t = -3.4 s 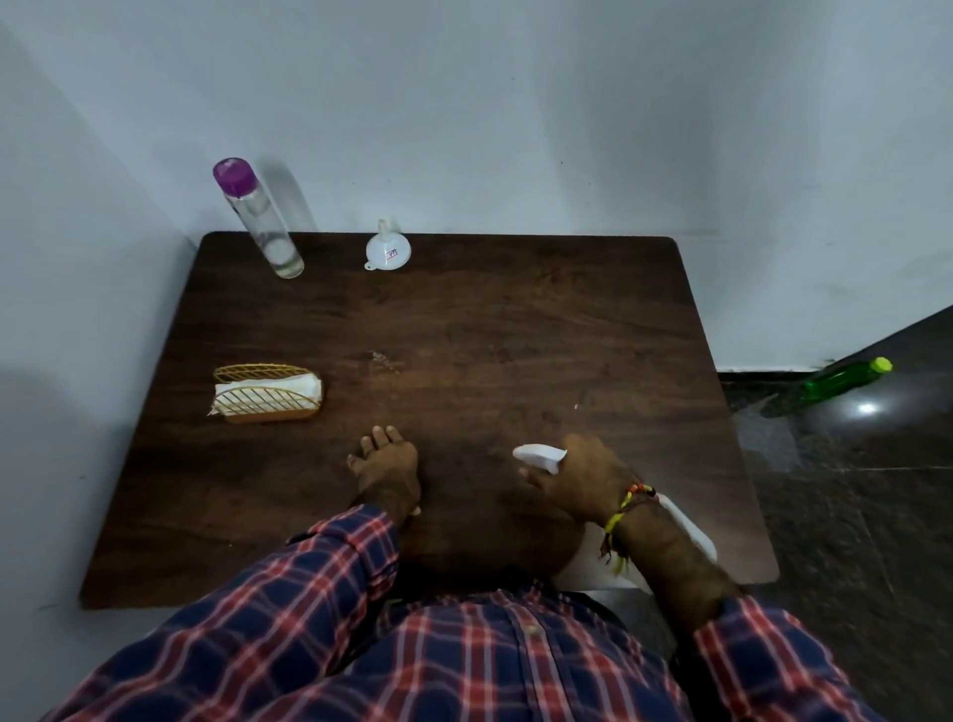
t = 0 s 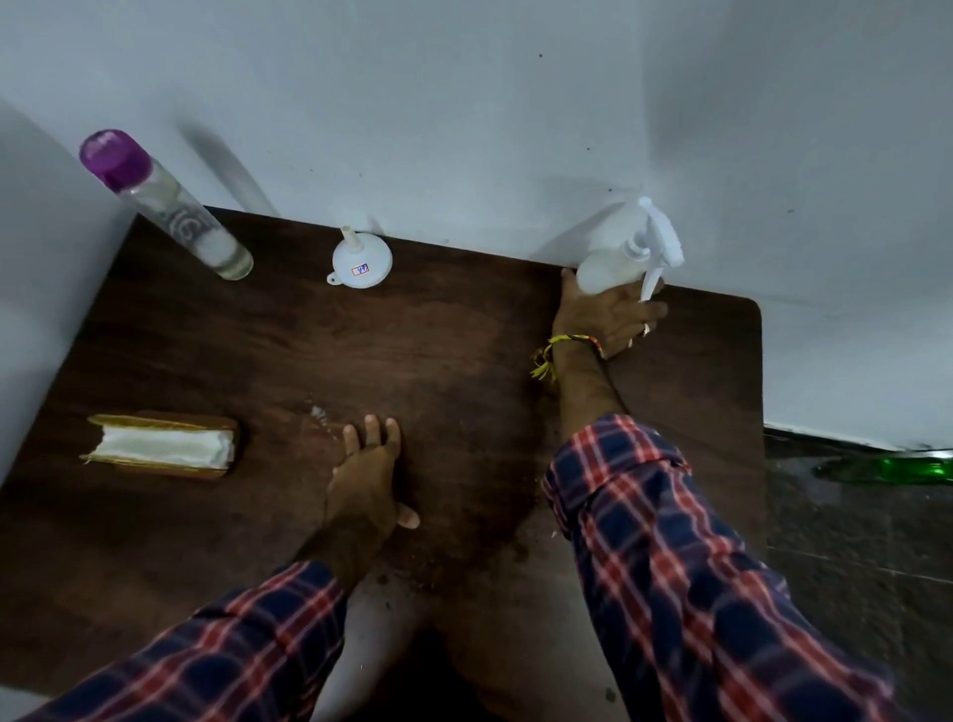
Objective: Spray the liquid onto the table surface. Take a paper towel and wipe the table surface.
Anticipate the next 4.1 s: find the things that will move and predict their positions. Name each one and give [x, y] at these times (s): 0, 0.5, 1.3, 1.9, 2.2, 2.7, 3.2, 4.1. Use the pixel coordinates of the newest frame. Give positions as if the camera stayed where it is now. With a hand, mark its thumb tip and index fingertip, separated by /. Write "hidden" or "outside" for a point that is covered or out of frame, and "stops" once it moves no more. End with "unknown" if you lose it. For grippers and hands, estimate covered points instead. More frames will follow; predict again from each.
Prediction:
left hand: [406, 527]/[385, 416] [406, 526]/[387, 415] [202, 557]/[197, 548] [209, 560]/[126, 501] stops

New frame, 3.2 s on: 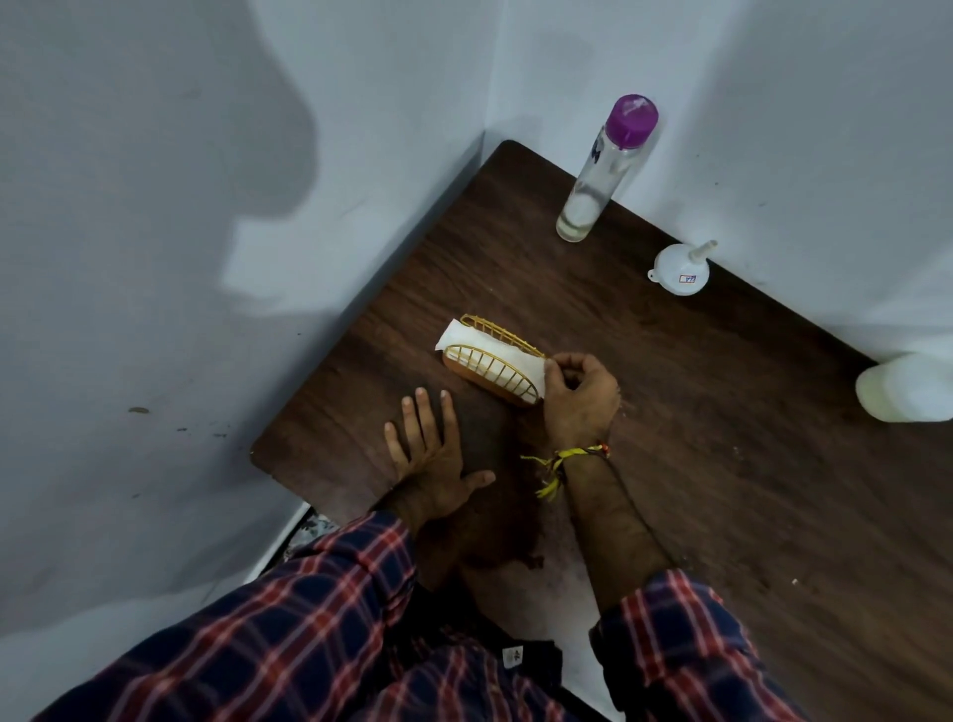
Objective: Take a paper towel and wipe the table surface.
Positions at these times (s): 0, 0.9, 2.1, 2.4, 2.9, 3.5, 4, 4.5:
folded white paper towel: hidden [504, 336] [754, 547] [701, 524] [668, 395] [648, 410] [659, 435] [664, 473]
left hand: [496, 472]/[441, 395] [495, 472]/[441, 394] [722, 541]/[710, 511] [673, 505]/[667, 501] [570, 440]/[566, 415] [517, 465]/[519, 434] stops
right hand: [550, 360]/[554, 357] [526, 314]/[526, 304] [816, 578]/[846, 563] [752, 541]/[770, 527] [675, 430]/[680, 403] [608, 444]/[623, 420] [609, 460]/[635, 433] [610, 493]/[640, 467]

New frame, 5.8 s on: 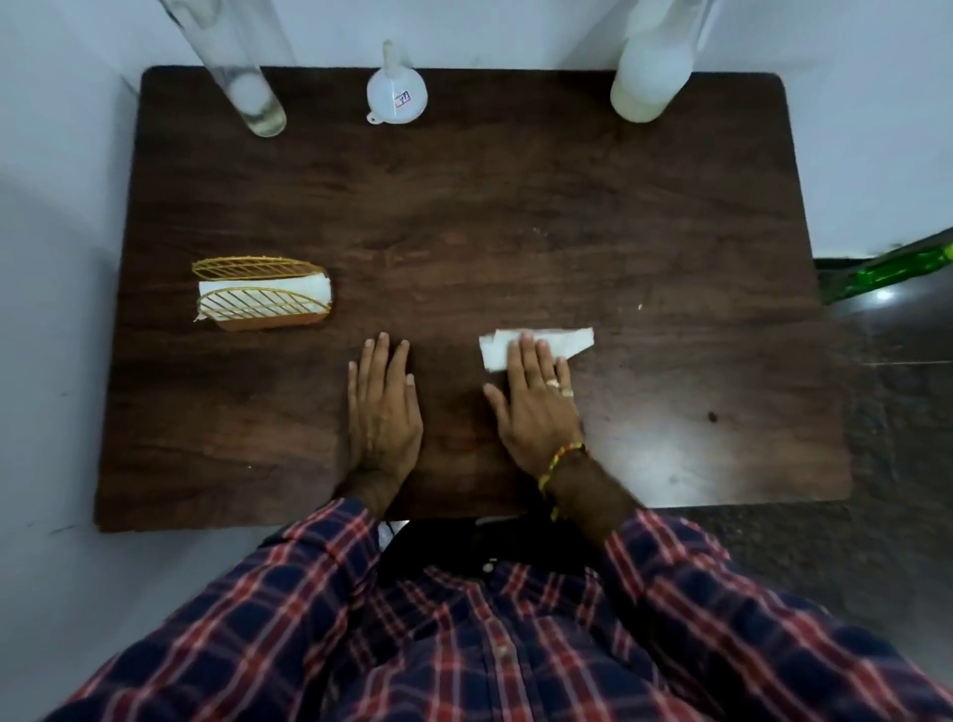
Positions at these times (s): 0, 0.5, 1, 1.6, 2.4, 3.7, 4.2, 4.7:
folded white paper towel: [535, 347] [513, 257] [504, 203] [528, 315] [557, 406] [645, 260] [638, 230] [672, 288]
left hand: [405, 376]/[399, 346] [422, 315]/[406, 286] [429, 321]/[412, 285] [431, 321]/[412, 285] [497, 369]/[493, 331] [532, 305]/[518, 267] [533, 305]/[517, 261] [536, 308]/[525, 268]
right hand: [490, 387]/[519, 350] [473, 293]/[494, 258] [467, 243]/[485, 208] [503, 369]/[523, 330] [529, 468]/[552, 418] [596, 292]/[618, 262] [597, 267]/[622, 238] [609, 315]/[649, 293]

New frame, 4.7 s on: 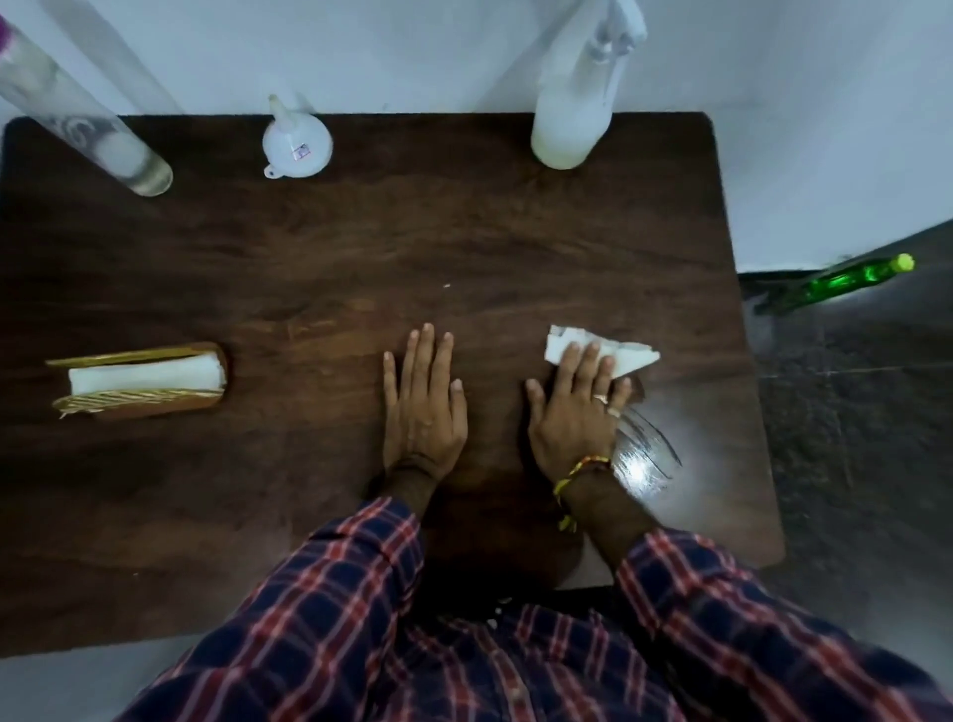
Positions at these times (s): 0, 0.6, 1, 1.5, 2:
folded white paper towel: [599, 351] [552, 409] [543, 412] [607, 443] [871, 423]
left hand: [453, 382]/[442, 338] [446, 435]/[451, 393] [442, 453]/[453, 402] [500, 436]/[504, 383] [729, 371]/[716, 334]
right hand: [534, 382]/[578, 353] [581, 437]/[595, 388] [561, 424]/[578, 426] [612, 440]/[627, 437] [882, 422]/[893, 425]

